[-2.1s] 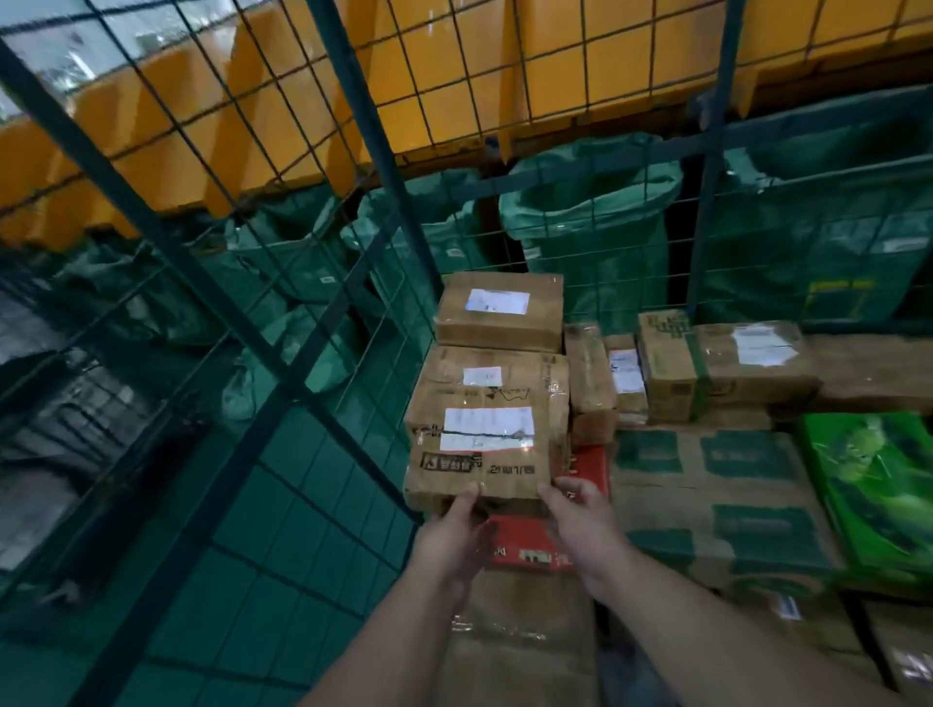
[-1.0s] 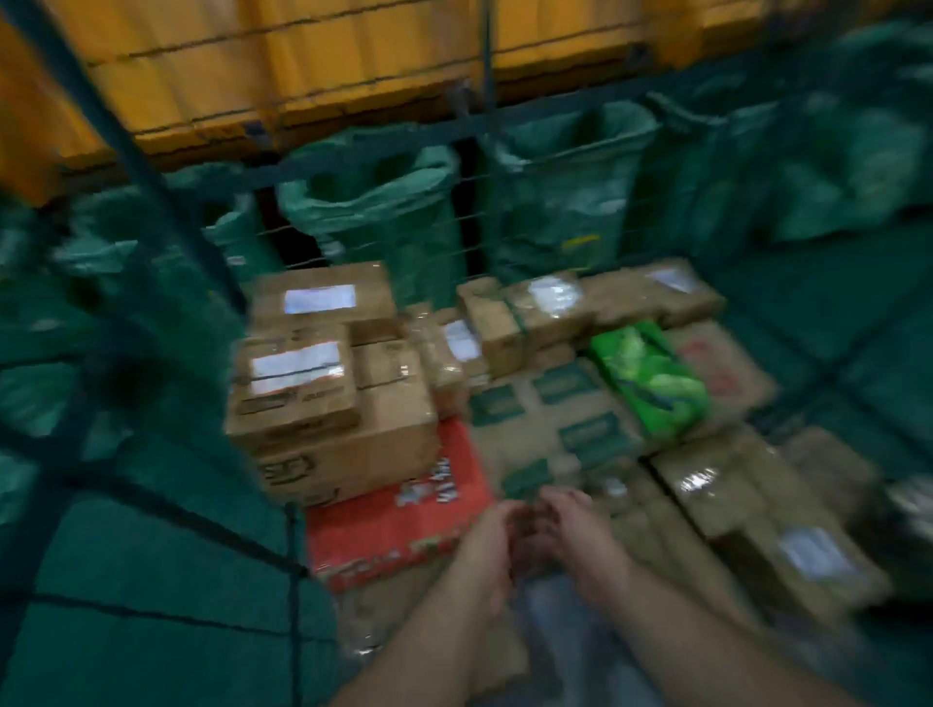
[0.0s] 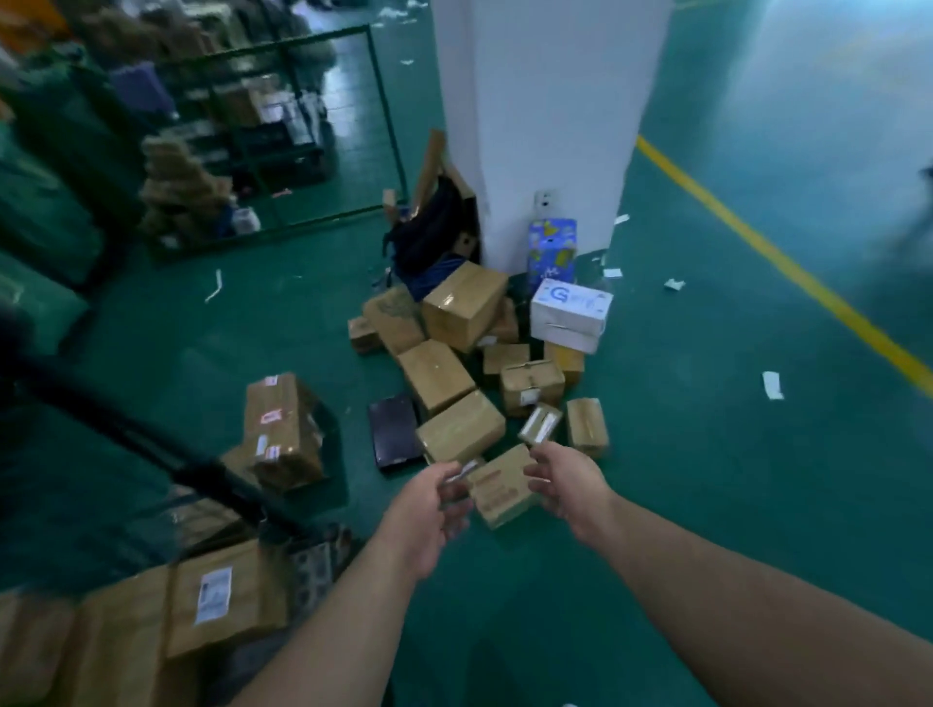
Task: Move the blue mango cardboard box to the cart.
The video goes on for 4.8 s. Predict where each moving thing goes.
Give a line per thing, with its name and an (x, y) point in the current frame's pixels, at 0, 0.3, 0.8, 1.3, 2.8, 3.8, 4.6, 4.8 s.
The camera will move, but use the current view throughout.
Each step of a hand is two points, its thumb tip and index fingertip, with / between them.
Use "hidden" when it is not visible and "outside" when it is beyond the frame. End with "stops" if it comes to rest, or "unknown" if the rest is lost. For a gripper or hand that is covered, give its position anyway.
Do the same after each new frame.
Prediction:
blue mango box: (551, 251) (551, 251) (551, 251) (551, 251) (551, 251) (549, 248) (590, 219) (593, 228)
left hand: (455, 469)/(469, 475) (492, 389)/(501, 397) (655, 323)/(657, 334) (745, 242)/(749, 254) (626, 192)/(630, 199) (544, 238)/(528, 248) (588, 202)/(605, 200) (605, 206)/(616, 214)
right hand: (536, 450)/(527, 457) (563, 391)/(552, 395) (708, 349)/(698, 354) (805, 258)/(794, 265) (669, 167)/(667, 176) (578, 210)/(574, 209) (594, 175)/(603, 175) (588, 179)/(593, 185)

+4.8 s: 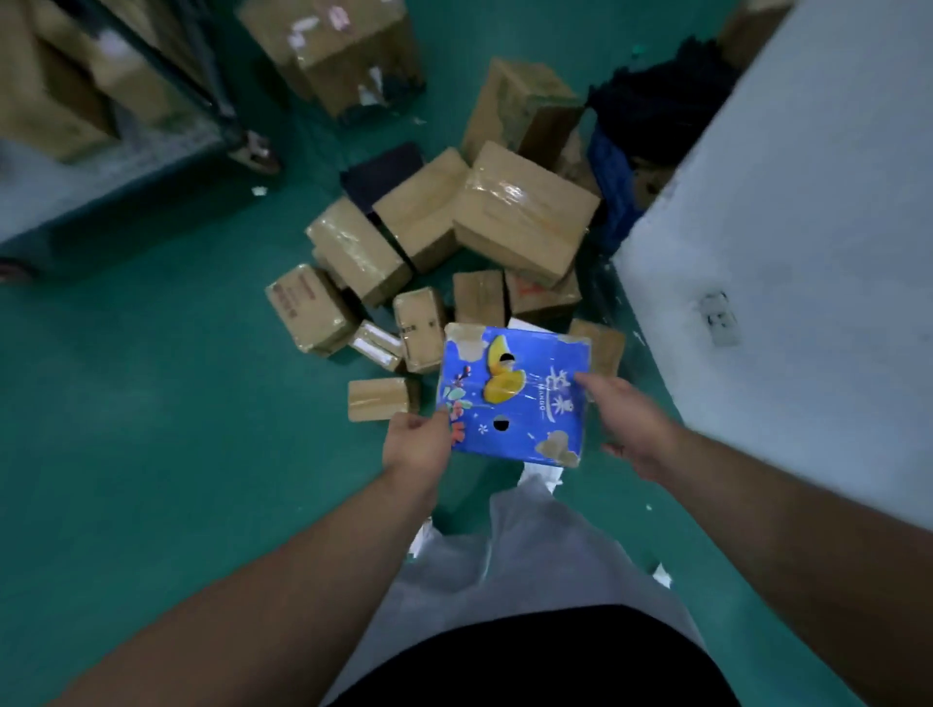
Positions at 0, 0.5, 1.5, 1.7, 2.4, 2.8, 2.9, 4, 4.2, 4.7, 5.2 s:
blue mango box: (513, 394) (170, 488) outside outside outside outside outside outside outside outside outside
left hand: (449, 399)/(438, 423) (79, 606)/(82, 565) outside outside outside outside outside outside outside outside outside
right hand: (580, 372)/(577, 386) (147, 462)/(151, 457) outside outside outside outside outside outside outside outside outside

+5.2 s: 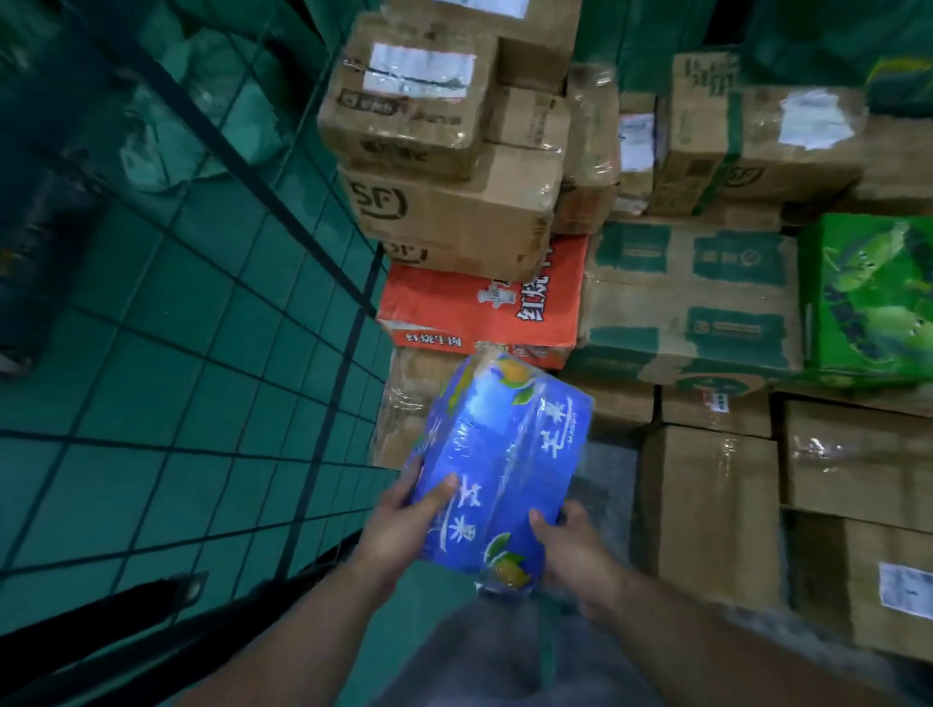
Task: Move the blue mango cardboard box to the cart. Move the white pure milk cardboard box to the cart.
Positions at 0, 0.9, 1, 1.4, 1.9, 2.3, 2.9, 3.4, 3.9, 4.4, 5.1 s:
blue mango box: (499, 464) (429, 391) stops
left hand: (465, 476)/(450, 461) (415, 425)/(390, 401) (414, 436)/(395, 409) (369, 422)/(354, 416) (459, 503)/(464, 508) (661, 587)/(661, 589) outside unknown
right hand: (528, 513)/(533, 516) (468, 434)/(462, 427) (471, 435)/(477, 417) (481, 425)/(494, 390) (537, 497)/(531, 515) (777, 594)/(743, 593) outside unknown

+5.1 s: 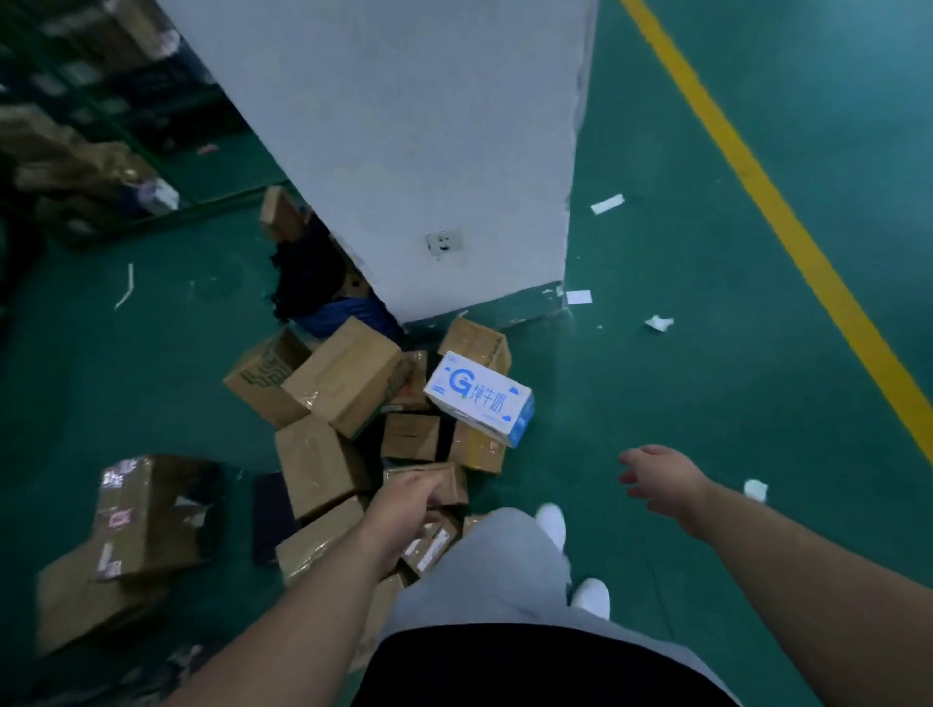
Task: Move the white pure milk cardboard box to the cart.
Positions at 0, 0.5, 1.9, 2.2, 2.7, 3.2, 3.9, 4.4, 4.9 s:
white pure milk box: (480, 398) (480, 398) (491, 412) (456, 458) outside outside outside outside outside
left hand: (438, 474)/(447, 483) (446, 378)/(439, 394) (447, 427)/(443, 435) (417, 522)/(417, 528) outside outside outside outside outside
right hand: (630, 460)/(623, 469) (563, 392)/(559, 400) (519, 331)/(519, 342) (472, 363)/(471, 372) outside outside outside outside outside

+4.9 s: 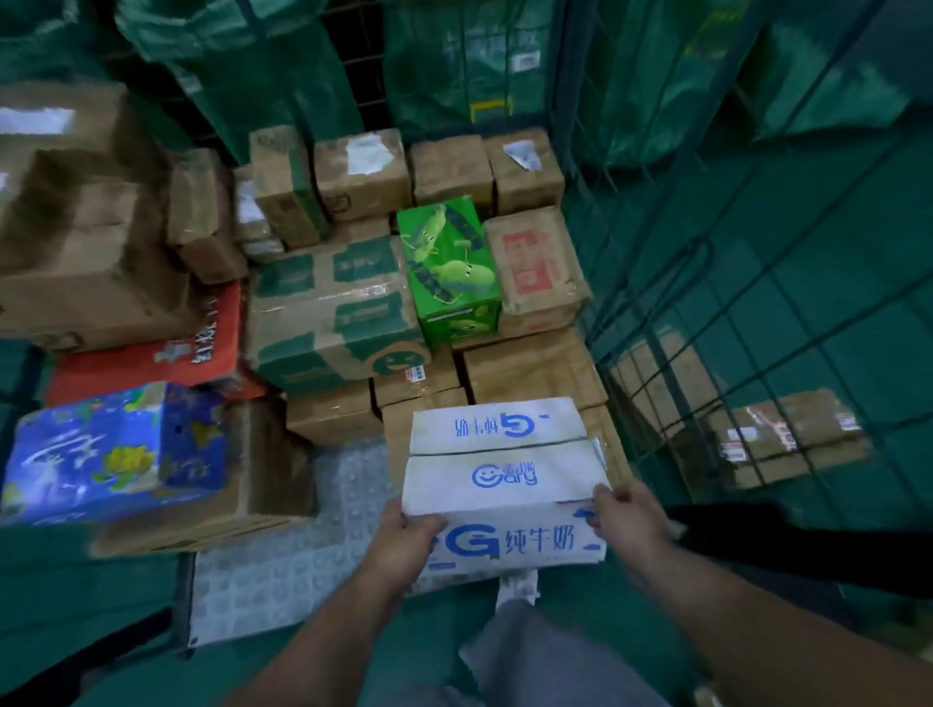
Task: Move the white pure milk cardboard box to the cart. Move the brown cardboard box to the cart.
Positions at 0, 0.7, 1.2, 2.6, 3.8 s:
white pure milk box: (504, 484) (538, 352) (548, 387) stops
left hand: (442, 519)/(432, 499) (508, 394)/(496, 406) (482, 506)/(483, 518) outside unknown
right hand: (597, 481)/(599, 498) (585, 396)/(599, 384) (559, 534)/(551, 543) outside unknown

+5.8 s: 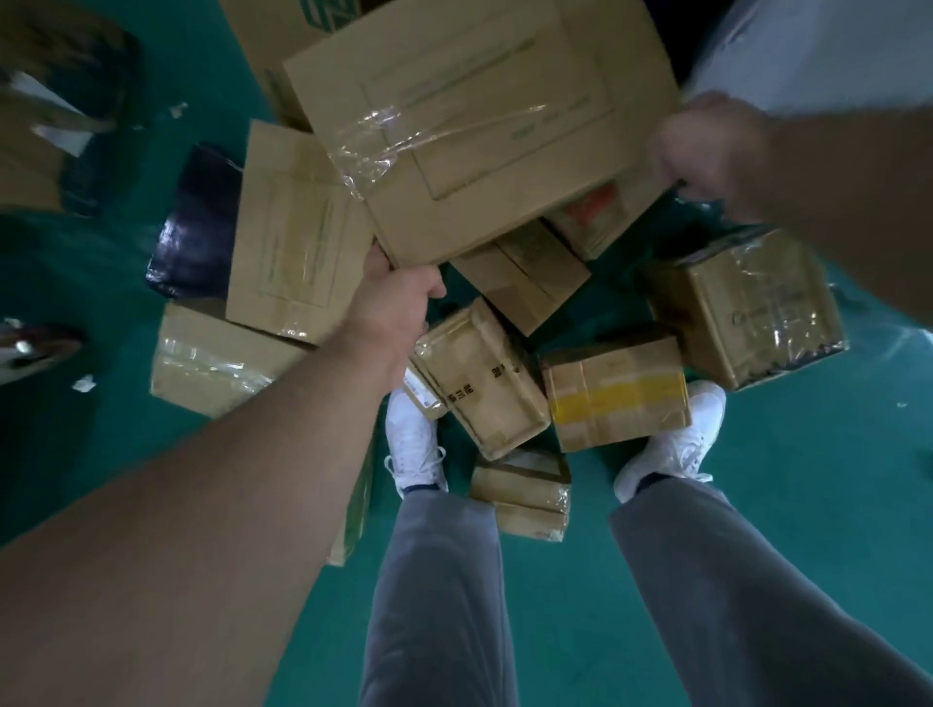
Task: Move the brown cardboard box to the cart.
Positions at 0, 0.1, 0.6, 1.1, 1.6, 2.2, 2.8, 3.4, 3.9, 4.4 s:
large brown box with green print: (484, 117) (479, 148) (396, 562) outside hidden outside outside outside outside outside
left hand: (435, 296)/(420, 248) (414, 330)/(403, 274) outside unknown

